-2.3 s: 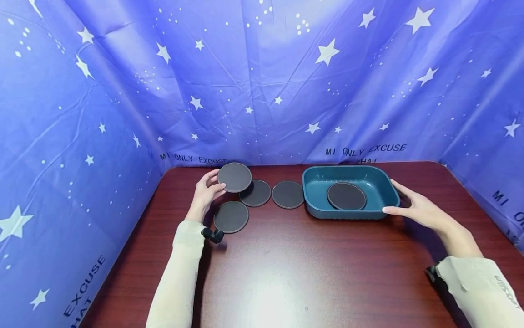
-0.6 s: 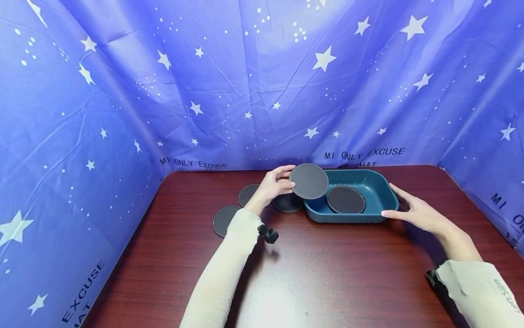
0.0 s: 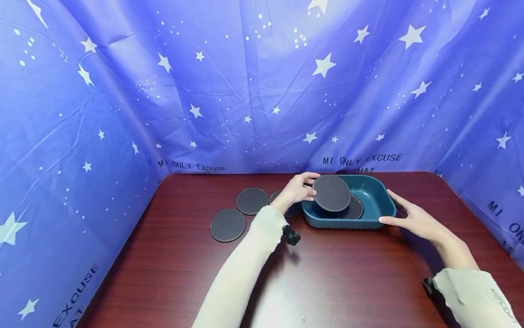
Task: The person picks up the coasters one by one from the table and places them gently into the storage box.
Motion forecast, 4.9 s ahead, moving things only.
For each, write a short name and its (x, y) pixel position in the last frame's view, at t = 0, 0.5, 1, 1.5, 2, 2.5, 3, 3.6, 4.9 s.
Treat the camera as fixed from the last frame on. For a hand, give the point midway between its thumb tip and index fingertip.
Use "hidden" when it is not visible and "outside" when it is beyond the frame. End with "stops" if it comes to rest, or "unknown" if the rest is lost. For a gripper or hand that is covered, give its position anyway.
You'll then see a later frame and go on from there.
round dark gray coaster: (332, 193) (336, 200) (342, 206) stops
round dark gray coaster: (228, 225) (228, 225) (228, 225) (228, 225) (228, 225) (228, 225) (228, 225) (227, 224) (227, 208)
left hand: (323, 185) (329, 190) (336, 191) (314, 182) (261, 191) (227, 207) (218, 215) (221, 223) (219, 209)

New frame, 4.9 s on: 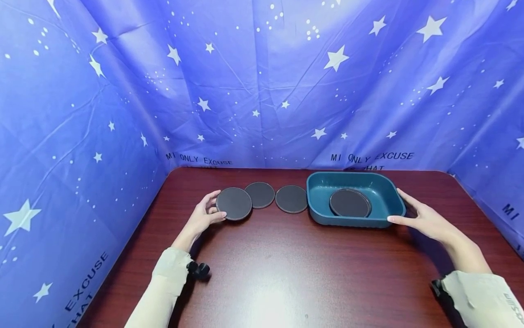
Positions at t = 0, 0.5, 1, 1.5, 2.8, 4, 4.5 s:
round dark gray coaster: (234, 203) (246, 200) (262, 196) (283, 190) (341, 189) (347, 203) (347, 202)
left hand: (226, 204) (237, 199) (253, 195) (273, 189) (333, 184) (340, 183) (329, 162)

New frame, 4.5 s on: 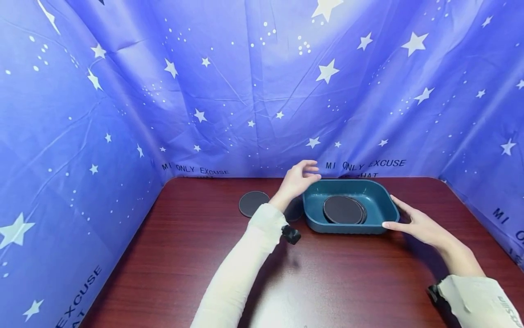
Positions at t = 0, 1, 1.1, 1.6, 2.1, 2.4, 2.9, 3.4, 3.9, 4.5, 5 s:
left hand: (323, 169) (251, 176) (249, 179) (246, 190) (248, 198) (250, 201) (254, 200) (245, 196) (239, 198) (237, 196) (243, 193)

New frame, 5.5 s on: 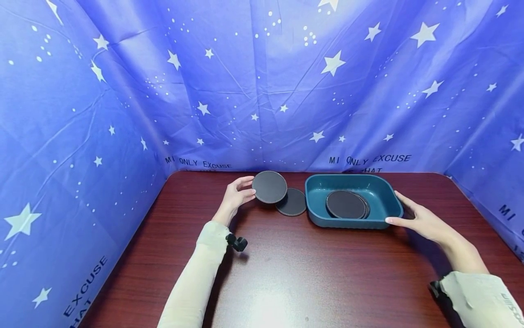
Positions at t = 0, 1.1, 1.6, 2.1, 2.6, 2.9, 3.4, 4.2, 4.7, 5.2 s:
round dark gray coaster: (269, 187) (314, 187) (335, 192) (343, 200) (343, 202) stops
left hand: (258, 185) (301, 183) (322, 185) (335, 191) (336, 193) (336, 187) (323, 176) (297, 177) (287, 187) (286, 195)

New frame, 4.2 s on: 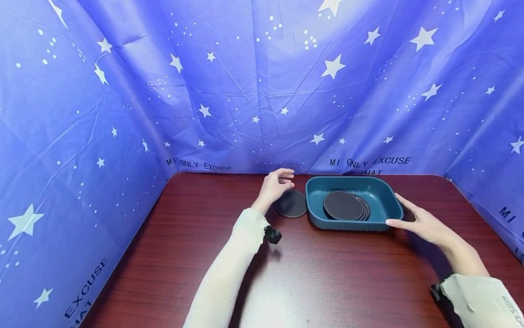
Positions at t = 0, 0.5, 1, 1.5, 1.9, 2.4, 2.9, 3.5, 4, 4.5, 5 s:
round dark gray coaster: (291, 204) (291, 204) (291, 204) (292, 204) (291, 204) (285, 200) (281, 194) (289, 184) (311, 187) (335, 195) (343, 204)
left hand: (297, 178) (288, 189) (286, 196) (292, 204) (294, 204) (279, 198) (275, 192) (281, 182) (303, 183) (326, 188) (337, 193)

